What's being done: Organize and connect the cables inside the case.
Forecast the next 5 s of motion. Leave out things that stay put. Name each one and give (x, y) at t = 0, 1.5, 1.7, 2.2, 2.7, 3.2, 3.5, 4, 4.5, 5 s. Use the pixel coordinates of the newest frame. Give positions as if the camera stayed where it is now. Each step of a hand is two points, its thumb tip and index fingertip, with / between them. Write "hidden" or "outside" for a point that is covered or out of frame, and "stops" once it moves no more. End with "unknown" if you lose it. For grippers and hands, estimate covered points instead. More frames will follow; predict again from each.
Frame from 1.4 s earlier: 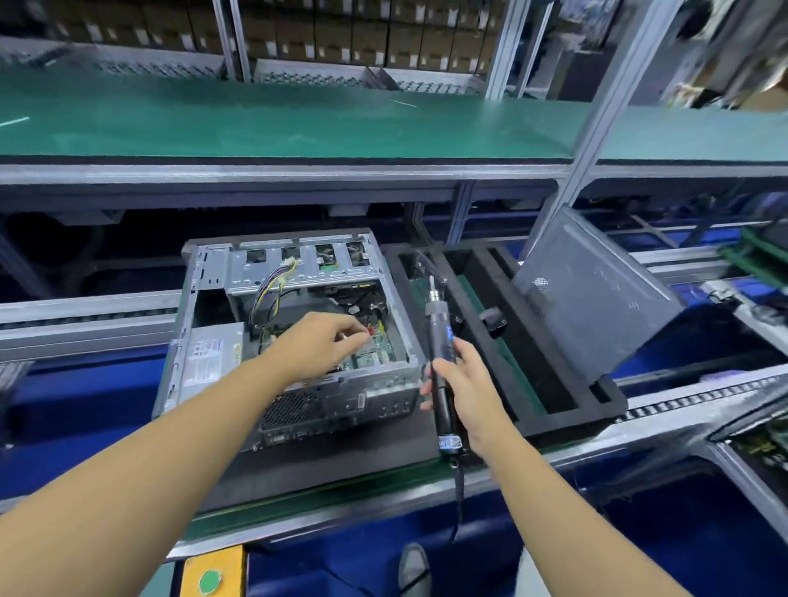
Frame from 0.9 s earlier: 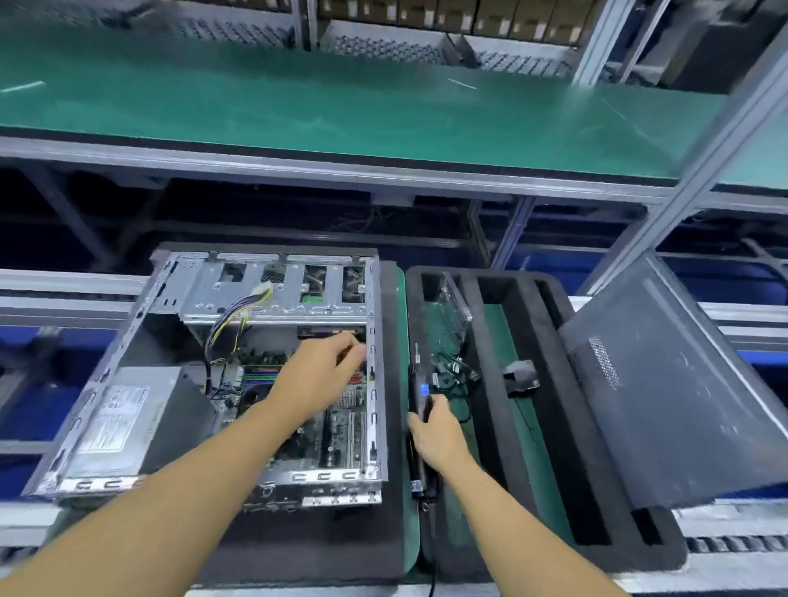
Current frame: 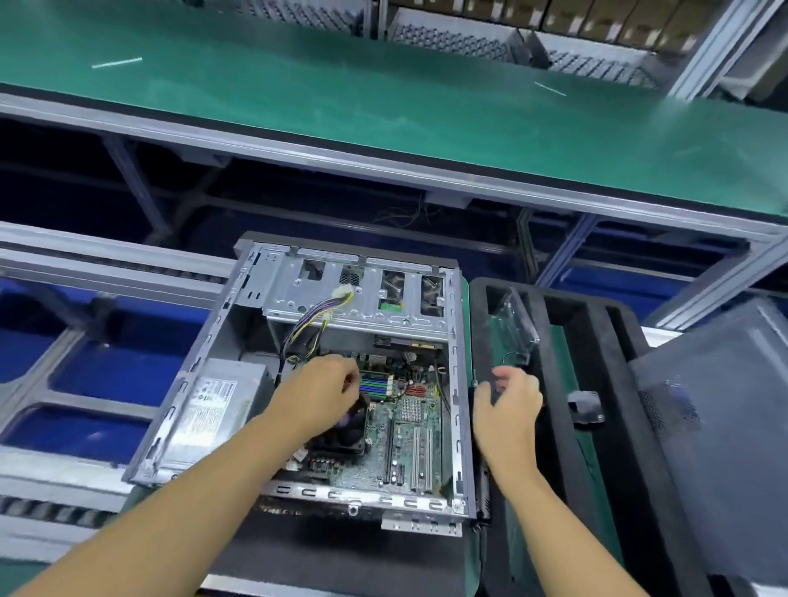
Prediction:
multicolored power cable bundle: (305, 320) (340, 370) (352, 373) (363, 356) (345, 346) (340, 335) (338, 336) (338, 334) (335, 334) (330, 335)
left hand: (353, 376)/(355, 382) (314, 359)/(292, 378) (322, 358)/(334, 364) (348, 353)/(346, 360) (311, 356)/(312, 356) (309, 342)/(309, 349) (309, 346)/(309, 354) (311, 349)/(311, 355) (314, 349)/(308, 357) (283, 323)/(256, 336)
right hand: (485, 382)/(488, 371) (380, 365)/(375, 362) (384, 370)/(388, 359) (381, 370)/(385, 365) (390, 361)/(394, 379) (396, 357)/(394, 367) (388, 350)/(389, 359) (381, 351)/(395, 371) (394, 364)/(394, 385) (388, 367)/(386, 391)

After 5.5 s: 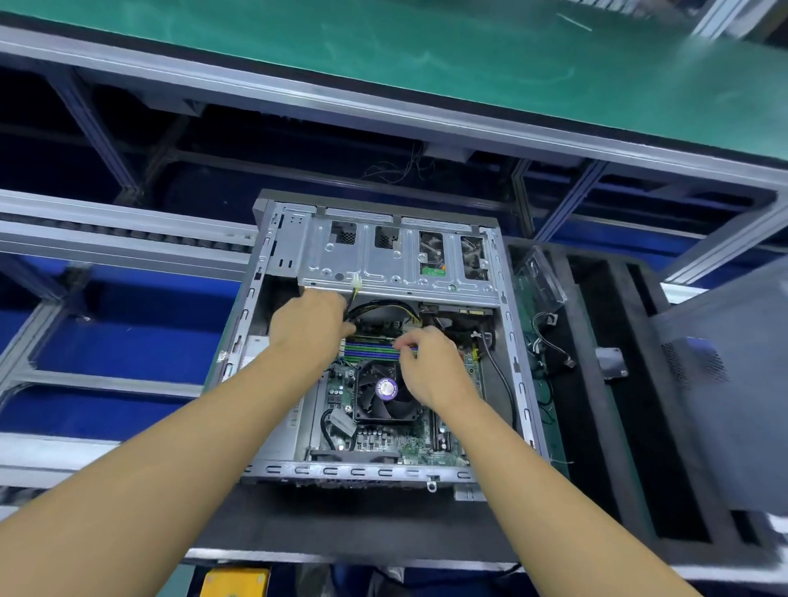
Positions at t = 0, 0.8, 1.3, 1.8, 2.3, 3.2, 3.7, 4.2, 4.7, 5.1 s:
thin yellow-black cable with white plug: (355, 291) (399, 328) hidden hidden hidden hidden hidden hidden hidden hidden
left hand: (354, 319)/(332, 319) (398, 335)/(397, 352) (353, 324)/(362, 327) (319, 290)/(328, 270) (339, 284)/(335, 286) (364, 326)/(365, 332) (429, 350)/(439, 354) (386, 344)/(392, 338) (455, 328)/(458, 340) (566, 311)/(579, 317)
right hand: (409, 347)/(396, 342) (405, 330)/(405, 322) (405, 324)/(408, 319) (408, 320)/(420, 329) (406, 322)/(414, 321) (421, 337)/(410, 329) (467, 419)/(462, 421) (465, 411)/(465, 396) (455, 385)/(442, 374) (583, 344)/(577, 341)

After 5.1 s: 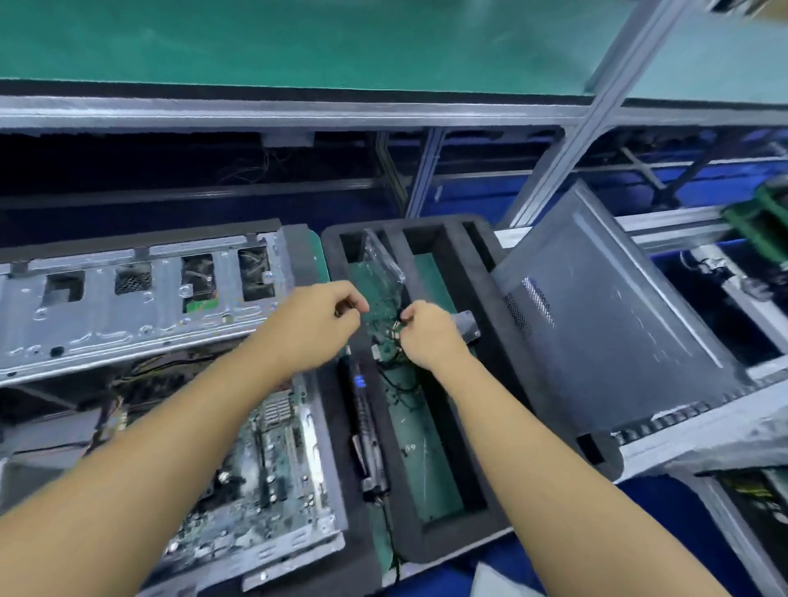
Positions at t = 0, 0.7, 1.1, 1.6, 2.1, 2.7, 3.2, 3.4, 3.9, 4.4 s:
black multi-wire drive power cable: (396, 332) (409, 234) (289, 312) (147, 426) (148, 439) (170, 491) (172, 524) (187, 529) (194, 395) (170, 392)
left hand: (353, 311)/(369, 313) (361, 278)/(365, 275) (218, 286)/(271, 299) outside (76, 424)/(112, 451) (17, 418)/outside (28, 381)/(45, 385) (93, 371)/(139, 364) (53, 331)/(151, 329) (124, 351)/(164, 401)
right hand: (408, 328)/(406, 325) (436, 213)/(443, 246) (295, 267)/(306, 311) (262, 330)/(202, 349) (119, 433)/(126, 419) (197, 416)/(150, 393) (213, 375)/(156, 388) (207, 385)/(162, 408) (164, 445)/(148, 454) (170, 371)/(136, 367)

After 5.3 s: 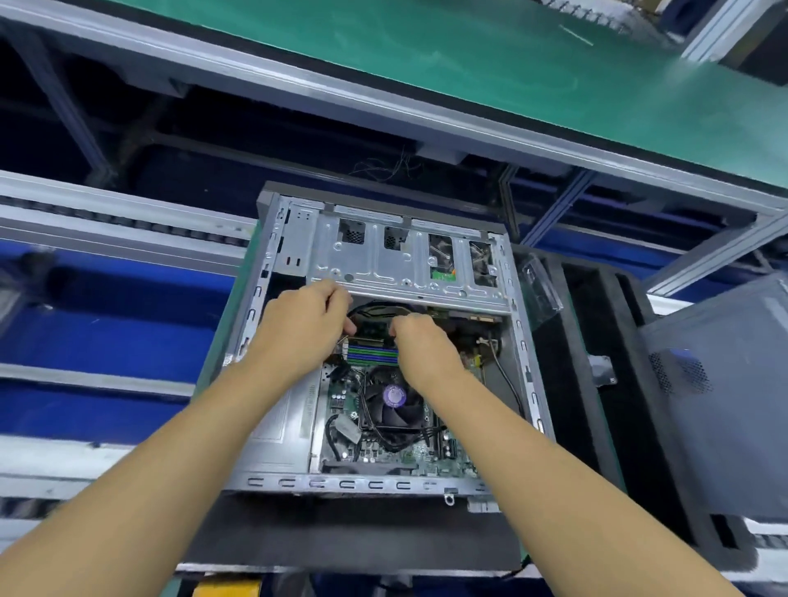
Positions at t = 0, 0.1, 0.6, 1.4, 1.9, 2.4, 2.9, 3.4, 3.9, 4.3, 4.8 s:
black multi-wire drive power cable: (388, 437) (389, 441) (399, 430) (395, 441) (397, 441) (385, 434) (365, 398) (471, 363) (471, 343) (467, 342) (459, 352)
left hand: (339, 288)/(352, 307) (338, 295)/(352, 310) (340, 322)/(337, 340) (333, 332)/(330, 353) (331, 334)/(330, 355) (353, 304)/(364, 314) (391, 367)/(399, 384) (473, 329)/(465, 324) (470, 333)/(485, 327) (468, 348)/(463, 377) (456, 346)/(473, 364)
right hand: (423, 351)/(400, 335) (419, 346)/(402, 336) (408, 333)/(398, 330) (413, 335)/(395, 331) (406, 328)/(396, 328) (405, 338)/(388, 321) (374, 443)/(378, 425) (474, 354)/(456, 346) (482, 346)/(469, 350) (476, 342)/(467, 323) (489, 335)/(474, 330)

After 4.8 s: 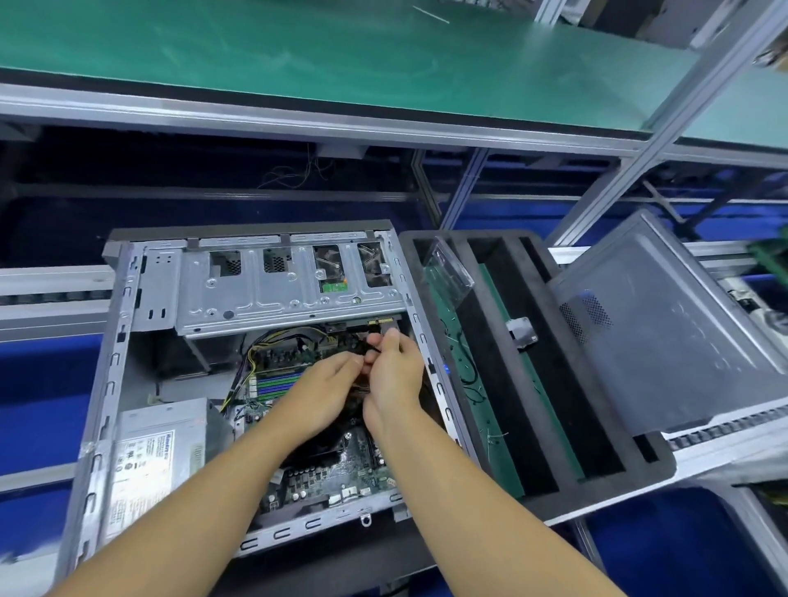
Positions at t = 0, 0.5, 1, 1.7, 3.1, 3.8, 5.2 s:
black multi-wire drive power cable: (367, 357) (361, 376) (363, 378) (384, 404) (384, 404) hidden hidden
black SATA cable with white label: (465, 361) (465, 361) (465, 361) (459, 331) (430, 314) (345, 393) (350, 386)
left hand: (359, 354)/(379, 367) (355, 355)/(377, 360) (356, 358)/(378, 363) (431, 291)/(446, 297) (422, 288)/(437, 290) (339, 386)/(356, 384) (354, 370)/(346, 337)
right hand: (392, 333)/(375, 332) (386, 330)/(368, 337) (385, 325)/(368, 336) (479, 319)/(462, 325) (459, 260)/(458, 280) (364, 358)/(341, 375) (373, 345)/(357, 341)

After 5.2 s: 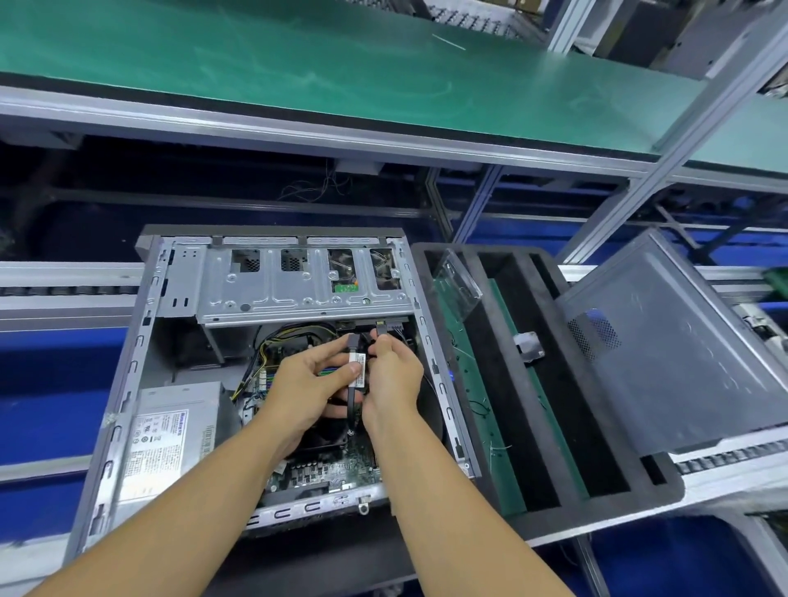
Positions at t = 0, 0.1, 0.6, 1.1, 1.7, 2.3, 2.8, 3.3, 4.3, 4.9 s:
black SATA cable with white label: (356, 384) (357, 385) (355, 385) (355, 384) (342, 392) (386, 371) (385, 364) (383, 370) (367, 395) (349, 345)
left hand: (361, 365)/(354, 333) (361, 366)/(355, 333) (358, 367)/(350, 335) (359, 368)/(352, 336) (324, 362)/(308, 339) (358, 349)/(373, 354) (380, 402)/(378, 399) (362, 367)/(367, 369) (350, 361)/(361, 356) (336, 321)/(346, 312)
right hand: (380, 344)/(364, 339) (380, 340)/(365, 337) (381, 345)/(367, 341) (380, 337)/(369, 337) (358, 413)/(355, 386) (399, 358)/(390, 384) (402, 362)/(393, 345) (370, 386)/(370, 410) (371, 444)/(344, 406) (369, 362)/(354, 355)

